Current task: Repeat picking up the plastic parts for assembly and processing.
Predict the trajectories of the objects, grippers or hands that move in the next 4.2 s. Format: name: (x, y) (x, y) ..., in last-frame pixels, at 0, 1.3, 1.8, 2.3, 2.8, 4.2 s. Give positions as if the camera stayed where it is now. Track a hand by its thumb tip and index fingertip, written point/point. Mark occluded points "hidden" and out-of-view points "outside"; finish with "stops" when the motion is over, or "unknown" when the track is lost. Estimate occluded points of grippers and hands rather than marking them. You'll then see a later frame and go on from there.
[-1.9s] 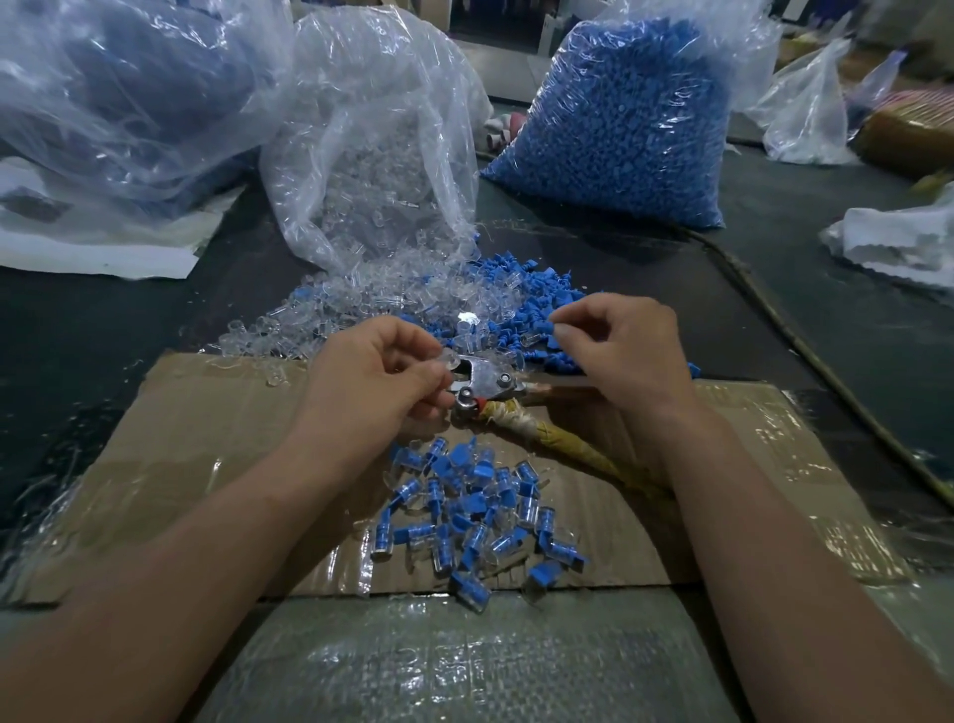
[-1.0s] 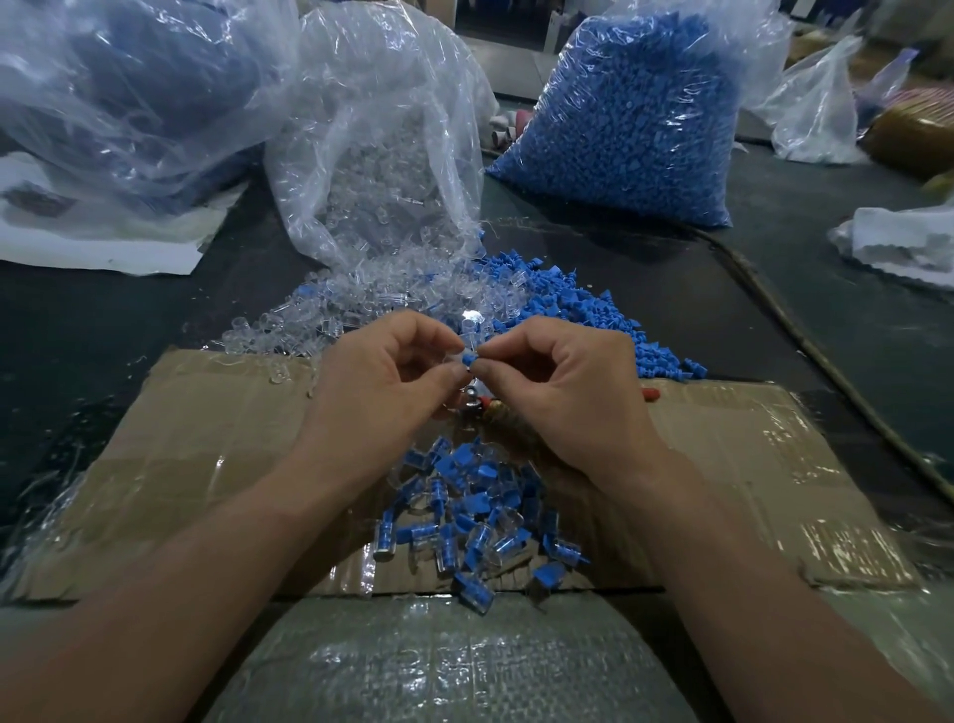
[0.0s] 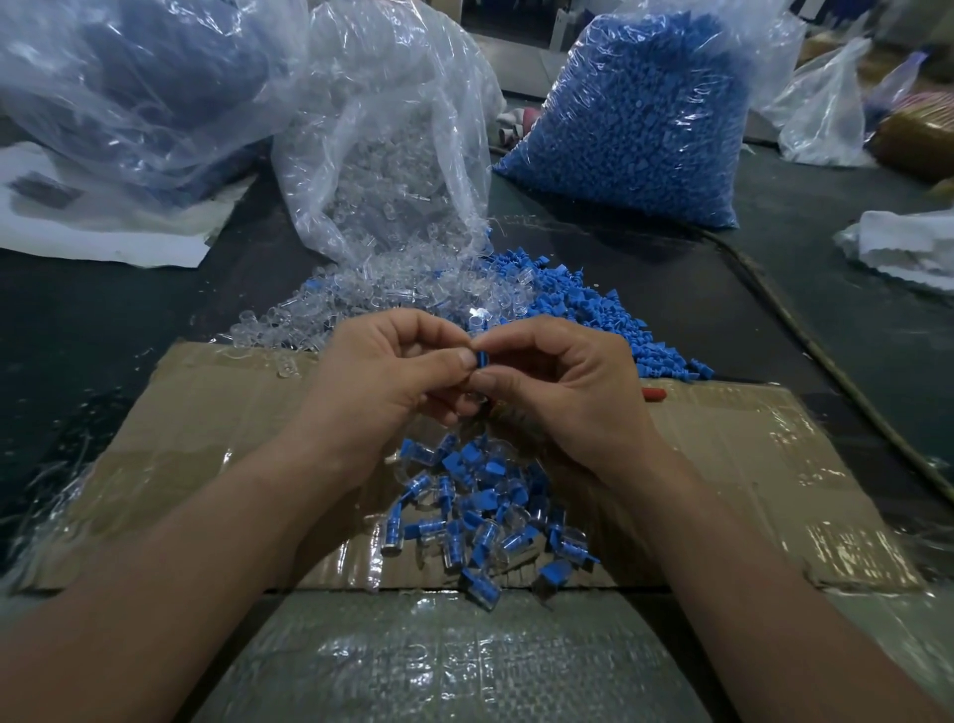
pliers with taped handle: (509, 404) (509, 404) (509, 404) (509, 404) (543, 396) (524, 356)
blue plastic insert: (481, 358) (482, 361) (483, 365) (466, 339) (459, 332) (442, 320)
clear plastic shell: (477, 367) hidden hidden (466, 348) (458, 340) (448, 328)
left hand: (471, 363)/(471, 352) (478, 370)/(474, 357) (482, 370)/(480, 363) (459, 355)/(457, 339) (453, 349)/(451, 335) (442, 332)/(443, 325)
right hand: (467, 378)/(463, 338) (485, 354)/(473, 332) (477, 361)/(471, 352) (544, 418)/(544, 368) (537, 425)/(532, 379) (497, 380)/(514, 362)

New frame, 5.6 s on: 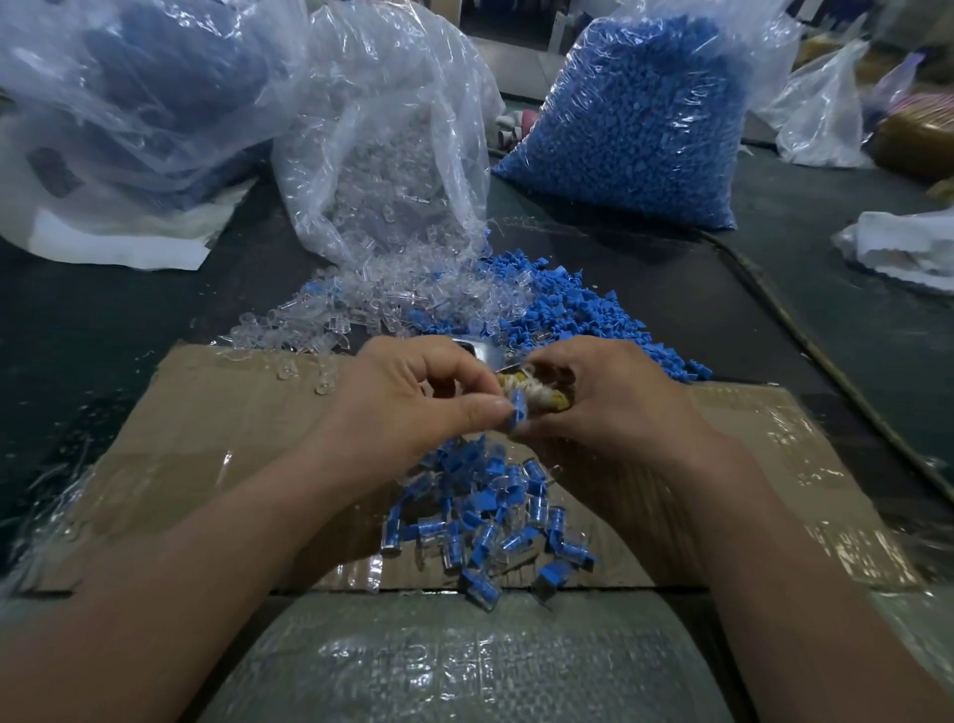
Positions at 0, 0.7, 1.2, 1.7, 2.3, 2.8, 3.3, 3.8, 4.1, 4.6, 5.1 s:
pliers with taped handle: (543, 388) (540, 408) stops
blue plastic insert: (519, 404) (560, 461) stops
clear plastic shell: (516, 413) (550, 454) stops
blue plastic insert: hidden hidden hidden hidden hidden hidden (548, 319) (479, 349) (477, 355) (478, 361) (481, 365)
clear plastic shell: hidden hidden hidden hidden (421, 355) (444, 353) (464, 349) (467, 350) (470, 358) (473, 367) hidden
left hand: (517, 413)/(511, 410) (407, 342)/(421, 287) (413, 344)/(428, 321) (420, 348)/(434, 331) (420, 339)/(417, 337) (442, 366)/(426, 370) (459, 359)/(466, 342) (470, 363)/(473, 345) (476, 363)/(479, 347) (475, 374)/(480, 364) (476, 379)/(481, 366)
right hand: (500, 425)/(512, 372) (512, 423)/(516, 364) (589, 327)/(586, 340) (562, 344)/(554, 341) (541, 357)/(555, 367) (554, 336)/(566, 341) (533, 328)/(526, 318) (476, 355)/(476, 343) (464, 373)/(472, 353) (466, 383)/(463, 339) (473, 381)/(469, 342)

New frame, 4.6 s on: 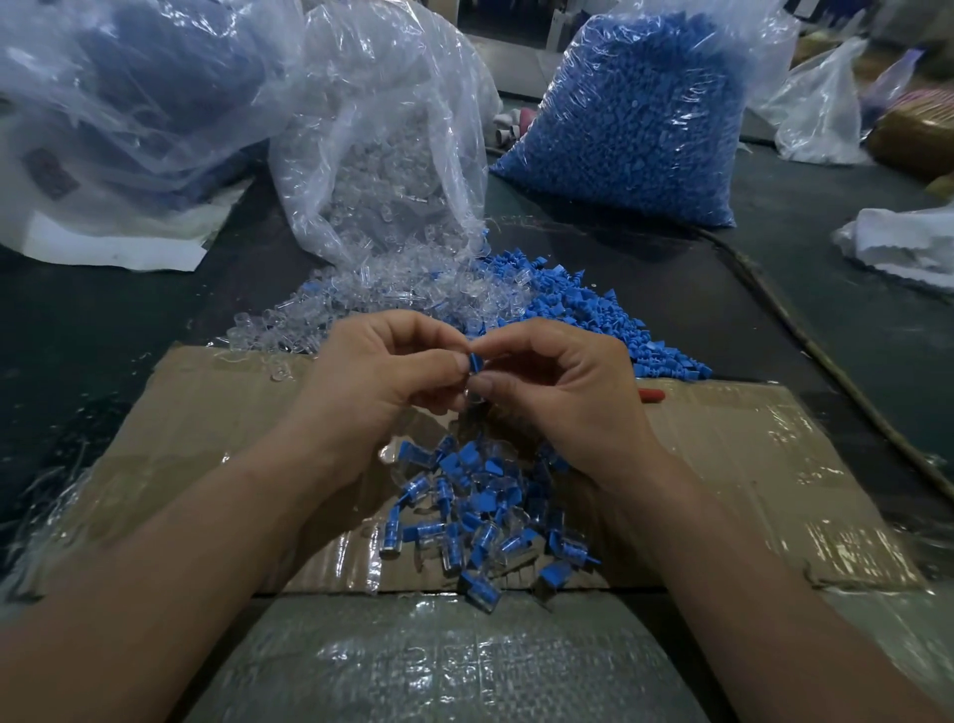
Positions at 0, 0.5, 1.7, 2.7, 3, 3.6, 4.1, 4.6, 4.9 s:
pliers with taped handle: (542, 412) (542, 412) (542, 412) (537, 391) (558, 347) (521, 358) (513, 360) (511, 363) (524, 370)
blue plastic insert: (475, 362) (479, 365) (459, 351) (442, 334) (439, 327) (440, 322) (439, 321) (438, 320) (407, 301)
clear plastic shell: (471, 368) hidden (457, 361) (443, 344) (438, 337) (445, 329) (444, 329) (443, 329) (410, 312)
left hand: (473, 375)/(478, 364) (474, 380)/(479, 367) (452, 366)/(453, 356) (435, 347)/(439, 339) (430, 338)/(431, 330) (435, 332)/(442, 326) (438, 335)/(445, 331) (434, 331)/(444, 327) (400, 308)/(408, 298)
right hand: (464, 384)/(460, 340) (471, 382)/(466, 343) (541, 370)/(550, 349) (537, 403)/(531, 384) (555, 364)/(561, 337) (496, 385)/(513, 357) (498, 387)/(509, 370) (487, 387)/(505, 369) (512, 392)/(513, 364)

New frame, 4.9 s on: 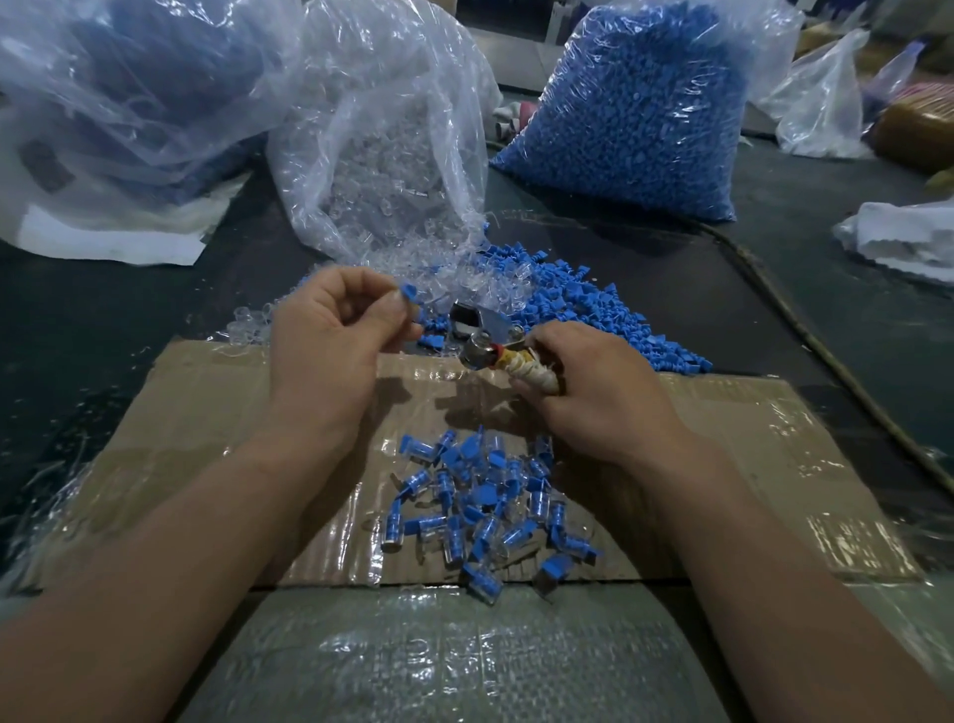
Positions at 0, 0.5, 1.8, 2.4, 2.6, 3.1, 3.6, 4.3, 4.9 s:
pliers with taped handle: (525, 362) (535, 387) (551, 401) stops
blue plastic insert: (408, 294) (507, 426) (515, 438) stops
clear plastic shell: hidden hidden (451, 337) (469, 340) (461, 345) (465, 351) (469, 353) (471, 351) (478, 353)
left hand: (401, 301)/(410, 290) (507, 416)/(515, 410) (441, 339)/(459, 323) (466, 353)/(474, 328) (460, 364)/(479, 320) (466, 366)/(480, 335) (467, 369)/(481, 340) (482, 369)/(480, 343) (479, 366)/(485, 343)
right hand: (513, 385)/(514, 357) (503, 428)/(512, 352) (589, 318)/(579, 306) (564, 335)/(562, 330) (562, 334)/(561, 319) (555, 332)/(555, 330) (548, 338)/(549, 332) (486, 343)/(502, 336) (486, 365)/(472, 330)

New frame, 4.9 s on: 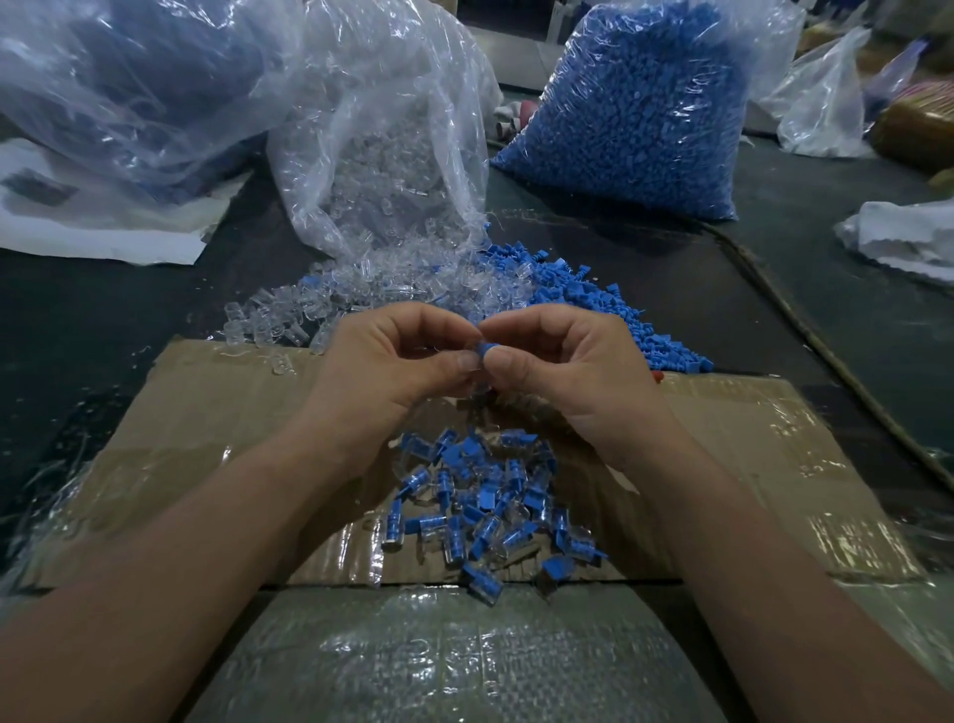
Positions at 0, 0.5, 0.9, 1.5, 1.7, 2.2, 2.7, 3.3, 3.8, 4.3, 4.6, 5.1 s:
pliers with taped handle: (552, 403) (552, 403) (552, 403) (552, 403) (552, 403) (552, 403) (552, 403) (541, 383) (558, 329) (523, 342) (522, 346) (514, 349)
blue plastic insert: (486, 349) (492, 351) (487, 363) (482, 357) (483, 361) (484, 364) (445, 325) (446, 327) (436, 317) stops
clear plastic shell: (479, 355) hidden hidden hidden hidden hidden (445, 335) (447, 337) (436, 328) stops
left hand: (480, 367)/(486, 345) (489, 366)/(495, 349) (489, 379)/(489, 359) (471, 375)/(475, 362) (475, 378)/(479, 365) (476, 377)/(476, 367) (439, 338)/(437, 327) (440, 341)/(439, 325) (433, 332)/(431, 320) stops
right hand: (487, 366)/(473, 332) (493, 373)/(497, 348) (480, 383)/(489, 356) (470, 370)/(467, 321) (474, 371)/(471, 324) (469, 380)/(468, 338) (561, 418)/(553, 363) (550, 403)/(553, 376) (562, 358)/(570, 340) (515, 371)/(524, 327) (509, 380)/(522, 347) (511, 391)/(510, 367)

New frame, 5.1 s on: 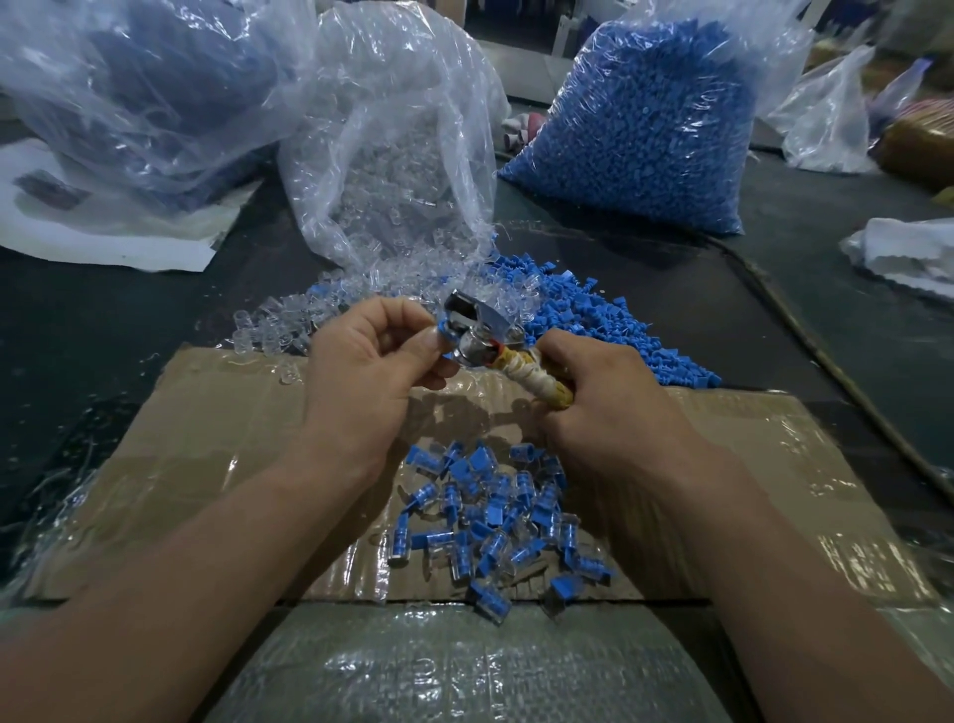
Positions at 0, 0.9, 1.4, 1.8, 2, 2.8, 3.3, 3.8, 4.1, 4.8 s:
pliers with taped handle: (525, 362) (537, 389) (545, 396) (541, 401) (546, 406) (556, 419) stops
blue plastic insert: (444, 326) (479, 346) hidden hidden hidden hidden hidden hidden hidden hidden
clear plastic shell: (450, 334) (472, 351) hidden hidden hidden hidden hidden hidden hidden hidden
clear plastic shell: hidden hidden hidden hidden hidden (421, 343) (440, 340) (462, 337) (477, 351) (491, 359)
left hand: (441, 338)/(445, 331) (463, 350)/(477, 339) (525, 415)/(524, 410) (392, 347)/(381, 299) (385, 340)/(392, 310) (406, 344)/(424, 318) (429, 337)/(460, 313) (451, 339)/(459, 336) (476, 358)/(479, 350) (492, 373)/(502, 351)
right hand: (520, 403)/(520, 380) (524, 415)/(529, 382) (525, 439)/(536, 368) (535, 404)/(535, 364) (528, 397)/(542, 385) (607, 329)/(605, 335) (563, 352)/(562, 341) (556, 330)/(564, 324) (502, 356)/(505, 352) (485, 377)/(495, 370)

